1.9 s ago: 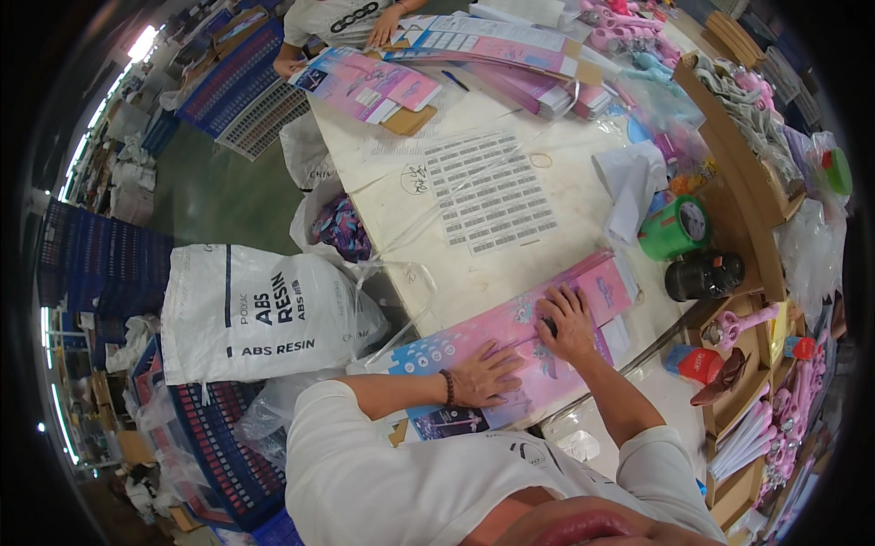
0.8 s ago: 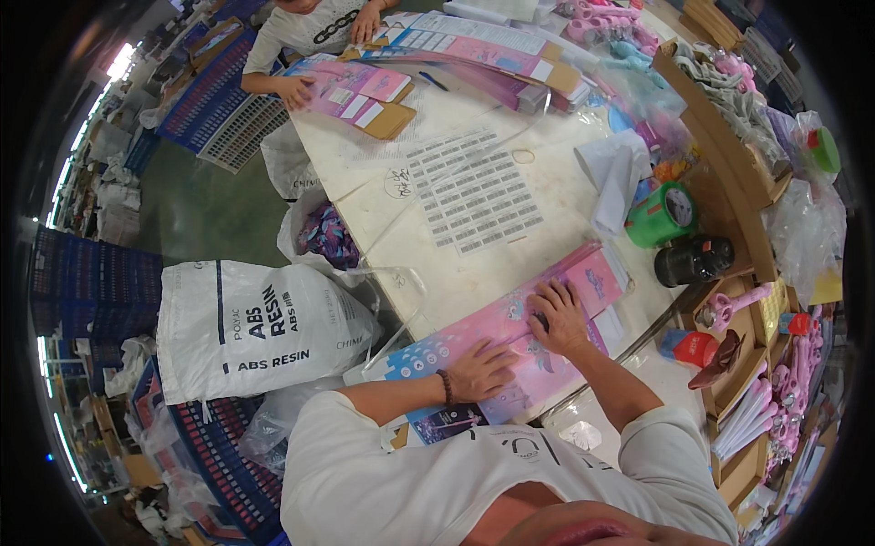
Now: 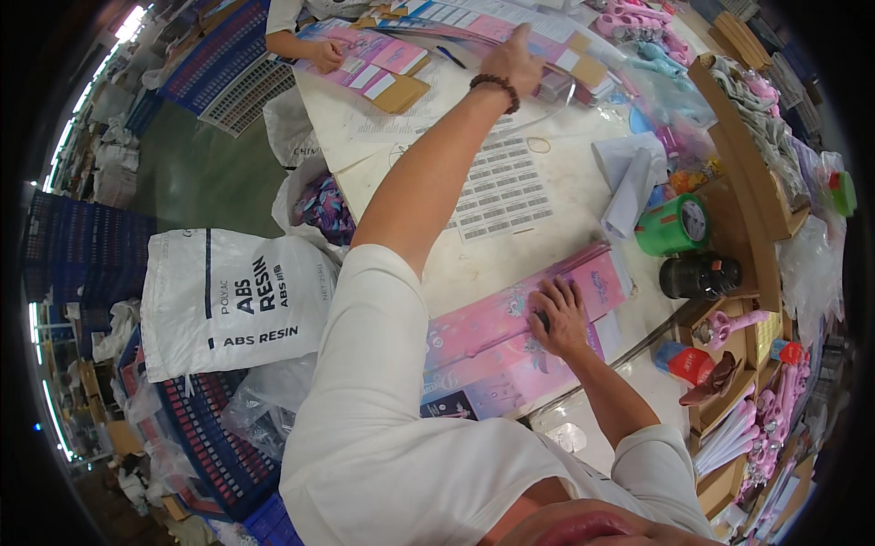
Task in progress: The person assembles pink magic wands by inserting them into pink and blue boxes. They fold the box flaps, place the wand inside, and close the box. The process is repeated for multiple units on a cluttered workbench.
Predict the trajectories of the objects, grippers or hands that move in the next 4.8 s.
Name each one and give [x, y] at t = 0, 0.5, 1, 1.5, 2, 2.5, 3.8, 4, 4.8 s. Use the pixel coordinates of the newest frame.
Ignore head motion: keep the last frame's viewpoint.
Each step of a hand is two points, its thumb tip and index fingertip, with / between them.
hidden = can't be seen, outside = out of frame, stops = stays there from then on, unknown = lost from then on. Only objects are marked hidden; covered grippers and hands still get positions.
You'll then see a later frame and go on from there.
left hand: [542, 56]/[521, 23] [519, 258]/[515, 233] [502, 369]/[510, 353] [502, 367]/[510, 353] [486, 313]/[495, 291] [357, 109]/[355, 84] [481, 290]/[478, 243] [494, 379]/[504, 341] [490, 379]/[500, 352]

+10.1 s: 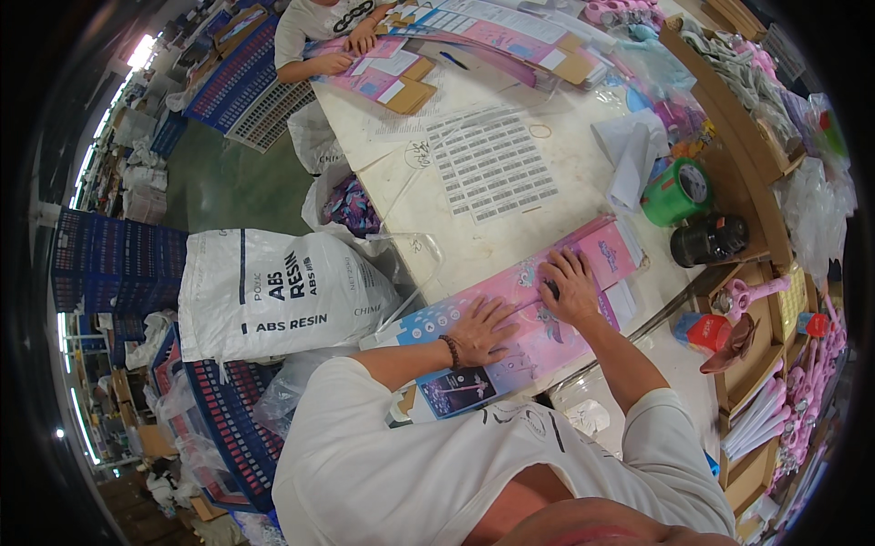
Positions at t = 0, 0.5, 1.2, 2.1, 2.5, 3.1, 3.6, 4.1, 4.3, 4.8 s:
left hand: [503, 352]/[513, 327] [503, 350]/[516, 323] [505, 349]/[517, 322] [507, 352]/[519, 324] [509, 352]/[520, 324] [509, 353]/[520, 324] [506, 353]/[518, 325] [494, 317]/[500, 292] [403, 155]/[386, 129] [519, 314]/[520, 275]
right hand: [545, 287]/[544, 267] [561, 292]/[567, 269] [571, 322]/[574, 303] [561, 308]/[564, 284] [561, 308]/[564, 285] [560, 307]/[564, 285] [560, 306]/[564, 284] [562, 307]/[564, 284] [560, 307]/[563, 284] [554, 307]/[558, 285]

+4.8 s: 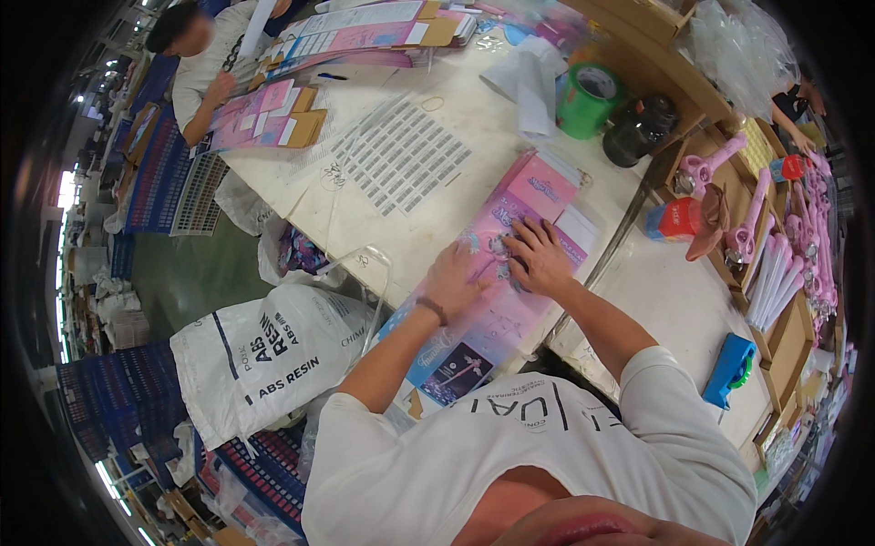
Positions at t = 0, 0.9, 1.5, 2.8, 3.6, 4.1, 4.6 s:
pink and blue wand box: [489, 289] [489, 289] [489, 289] [489, 289] [489, 289] [490, 295] [509, 323]
curled white paper sheet: [528, 82] [530, 74] [498, 21] hidden hidden hidden hidden
left hand: [484, 282]/[468, 245] [512, 87]/[501, 80] [500, 39]/[469, 27] [429, 290]/[415, 268] [512, 355]/[495, 304] [462, 335]/[462, 298] [457, 429]/[454, 397]
right hand: [513, 260]/[508, 238] [509, 270]/[507, 248] [512, 274]/[508, 252] [524, 253]/[517, 233] [543, 279]/[542, 262] [634, 397]/[633, 388] [608, 387]/[601, 357]

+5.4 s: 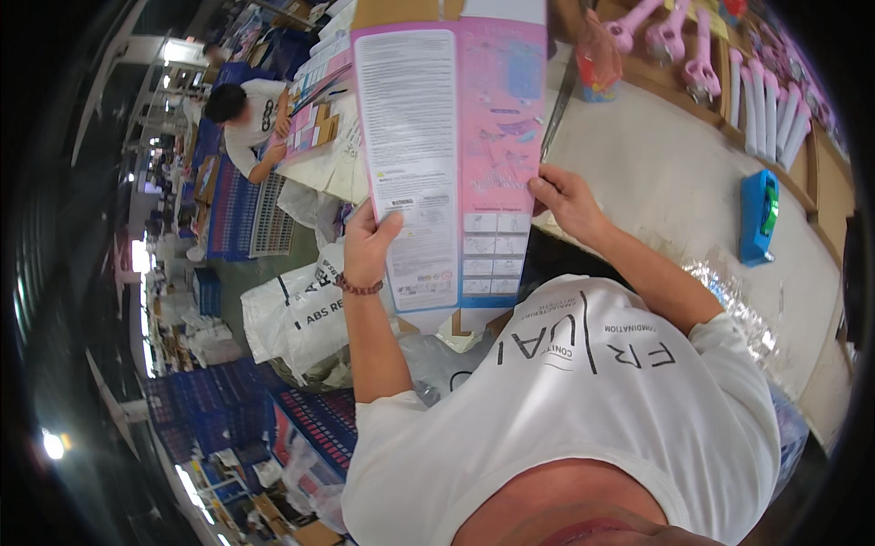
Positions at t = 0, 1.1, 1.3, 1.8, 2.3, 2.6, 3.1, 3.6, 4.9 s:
pink and blue wand box: [451, 164] [447, 184] [449, 182] [450, 184] [461, 182] [461, 181] [462, 182] [467, 182] [469, 208]
left hand: [402, 215]/[402, 193] [423, 186]/[426, 178] [424, 185]/[426, 175] [423, 184]/[428, 173] [426, 184]/[433, 177] [427, 183]/[433, 177] [428, 183]/[433, 176] [427, 183]/[434, 176] [518, 185]/[498, 131]
right hand: [531, 183]/[517, 182] [533, 182]/[529, 182] [521, 165]/[519, 165] [521, 133]/[530, 108] [504, 128]/[514, 98] [504, 124]/[513, 96] [504, 109]/[515, 100] [512, 102]/[528, 101] [548, 171]/[557, 178]

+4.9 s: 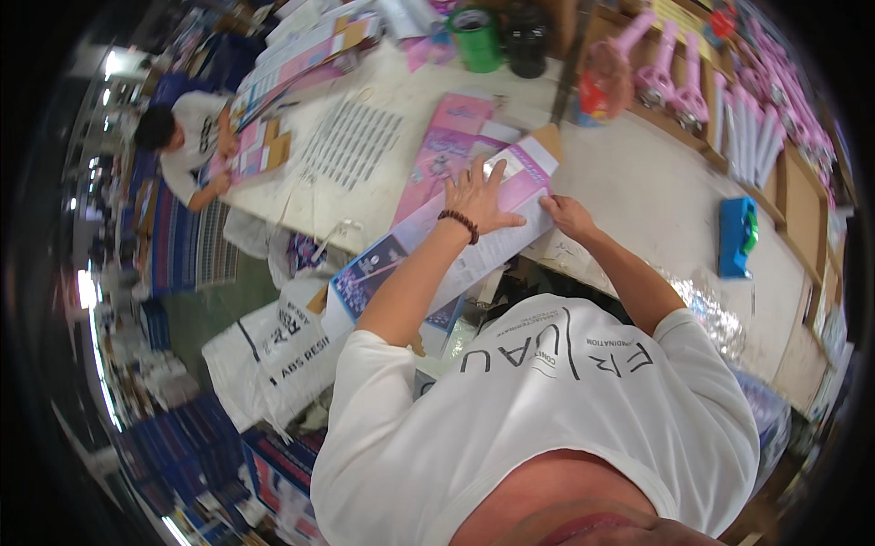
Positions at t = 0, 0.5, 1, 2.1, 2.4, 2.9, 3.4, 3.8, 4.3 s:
pink and blue wand box: [451, 239] [527, 227] [539, 274] [740, 313] [720, 309] [665, 295] [652, 293] [648, 295] [654, 271]
left hand: [517, 222]/[494, 160] [526, 220]/[536, 106] [526, 272]/[594, 186] [752, 293]/[763, 193] [725, 290]/[745, 207] [657, 301]/[678, 243] [652, 304]/[669, 267] [661, 311]/[682, 278] [664, 277]/[676, 227]
right hand: [541, 200]/[545, 204] [642, 184]/[596, 162] [602, 225]/[598, 184] [775, 280]/[785, 262] [750, 302]/[751, 273] [737, 260]/[733, 258] [708, 274]/[700, 276] [679, 284]/[670, 302] [670, 264]/[666, 267]

